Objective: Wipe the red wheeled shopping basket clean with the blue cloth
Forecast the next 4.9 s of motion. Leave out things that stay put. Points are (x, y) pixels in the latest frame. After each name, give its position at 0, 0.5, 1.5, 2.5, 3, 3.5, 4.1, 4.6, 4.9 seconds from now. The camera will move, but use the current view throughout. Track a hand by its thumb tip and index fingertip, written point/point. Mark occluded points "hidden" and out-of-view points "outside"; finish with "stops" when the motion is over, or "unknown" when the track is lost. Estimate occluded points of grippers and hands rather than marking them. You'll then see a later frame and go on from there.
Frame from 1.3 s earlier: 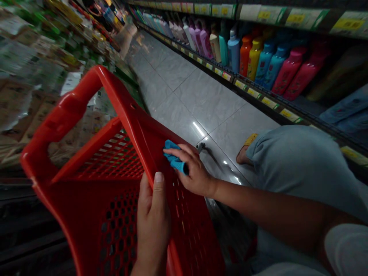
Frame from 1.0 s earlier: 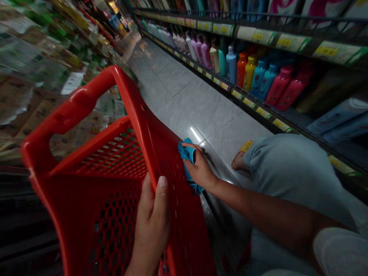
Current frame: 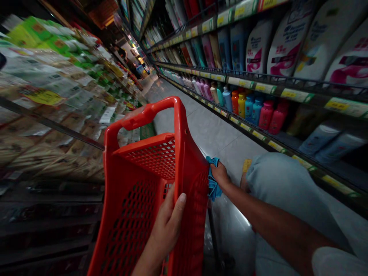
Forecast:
red wheeled shopping basket: (152, 188) (142, 201) (156, 198) (82, 251) (100, 239) (100, 244) (99, 250) (121, 238) (132, 233)
blue cloth: (213, 178) (207, 172) (222, 158) (169, 140) (160, 142) (160, 144) (158, 190) (185, 143) (193, 158)
left hand: (182, 195)/(178, 182) (182, 198)/(184, 180) (175, 249)/(177, 222) (146, 269)/(145, 264) outside outside outside outside outside
right hand: (209, 160)/(208, 164) (203, 155)/(201, 157) (211, 171)/(187, 167) (151, 140)/(152, 140) (143, 148)/(152, 147) (145, 155)/(150, 153) (151, 208)/(146, 200) (157, 131)/(162, 134) (156, 148)/(157, 147)

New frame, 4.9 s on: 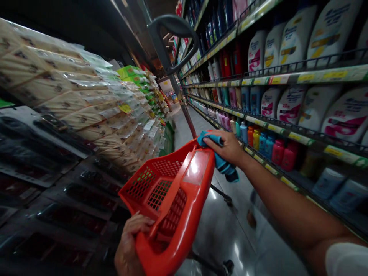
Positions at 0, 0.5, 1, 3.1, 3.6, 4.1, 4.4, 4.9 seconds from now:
blue cloth: (219, 152) (222, 149) (227, 161) (212, 233) (190, 224) (186, 224) (192, 196) (195, 202)
left hand: (125, 237)/(146, 236) (111, 216)/(128, 229) (151, 243)/(144, 229) unknown
right hand: (203, 142)/(201, 143) (204, 136)/(207, 143) (211, 140)/(214, 151) (216, 212)/(213, 213) (187, 213)/(184, 204) (180, 220)/(176, 212) (188, 187)/(189, 179) (195, 198)/(192, 189)

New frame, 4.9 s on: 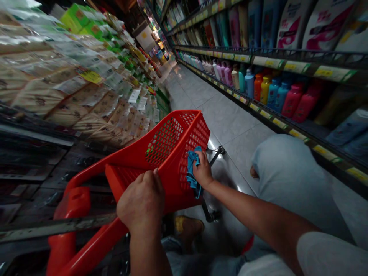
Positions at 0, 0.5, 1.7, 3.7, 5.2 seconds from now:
red wheeled shopping basket: (161, 167) (160, 170) (157, 171) (159, 161) (175, 164)
blue cloth: (194, 170) (211, 190) (212, 176) (237, 142) (243, 168)
left hand: (155, 173)/(153, 186) (155, 174)/(152, 187) (206, 177)/(203, 172) (175, 170)/(170, 179) (227, 198)/(226, 208)
right hand: (194, 167)/(190, 158) (204, 174)/(202, 170) (205, 164)/(205, 159) (236, 133)/(239, 128) (237, 152)/(238, 148)

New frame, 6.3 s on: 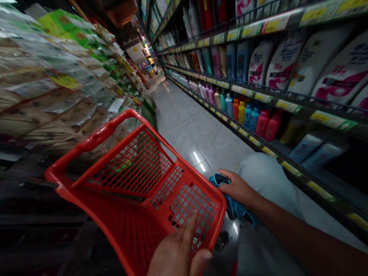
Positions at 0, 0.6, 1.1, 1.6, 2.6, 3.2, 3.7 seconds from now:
red wheeled shopping basket: (149, 195) (143, 185) (143, 180) (140, 171) (139, 190) (144, 193) (135, 194)
blue cloth: (229, 195) (201, 193) (195, 197) (191, 180) (175, 150) (144, 139) (93, 179)
left hand: (203, 255)/(200, 219) (196, 207)/(189, 197) (167, 178)/(169, 173) (173, 181)/(168, 175) (175, 175)/(176, 171) (98, 192)/(90, 179) (111, 208)/(88, 189)
right hand: (218, 189)/(215, 185) (197, 188)/(196, 181) (191, 188)/(191, 181) (188, 172)/(187, 170) (166, 140)/(167, 137) (132, 135)/(130, 132) (90, 179)/(81, 174)

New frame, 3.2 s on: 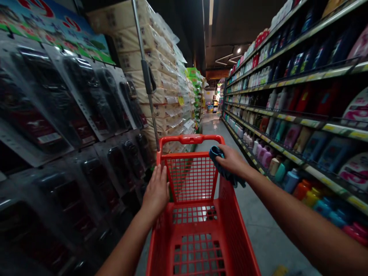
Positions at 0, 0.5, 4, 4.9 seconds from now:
red wheeled shopping basket: (195, 211) (189, 206) (197, 216) (190, 200)
blue cloth: (223, 164) (166, 167) hidden (190, 141)
left hand: (168, 181)/(168, 166) (163, 200)/(163, 173) (166, 199)/(156, 177) (163, 202)/(157, 180)
right hand: (218, 155)/(215, 152) (165, 165)/(163, 158) outside (188, 132)/(191, 134)

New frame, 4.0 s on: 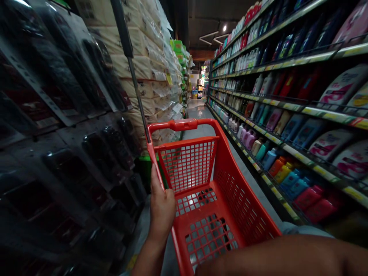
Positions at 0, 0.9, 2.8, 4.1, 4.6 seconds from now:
red wheeled shopping basket: (204, 199) (194, 185) (236, 186) (236, 173) (232, 171)
blue cloth: hidden (185, 126) (279, 275) (240, 202) (237, 204)
left hand: (168, 188)/(153, 167) (164, 192)/(154, 170) (268, 187)/(253, 183) (256, 173)/(239, 174) (249, 177)/(233, 177)
right hand: outside (183, 115)/(186, 118) (269, 250)/(258, 234) (240, 203)/(239, 187) (236, 206)/(236, 194)

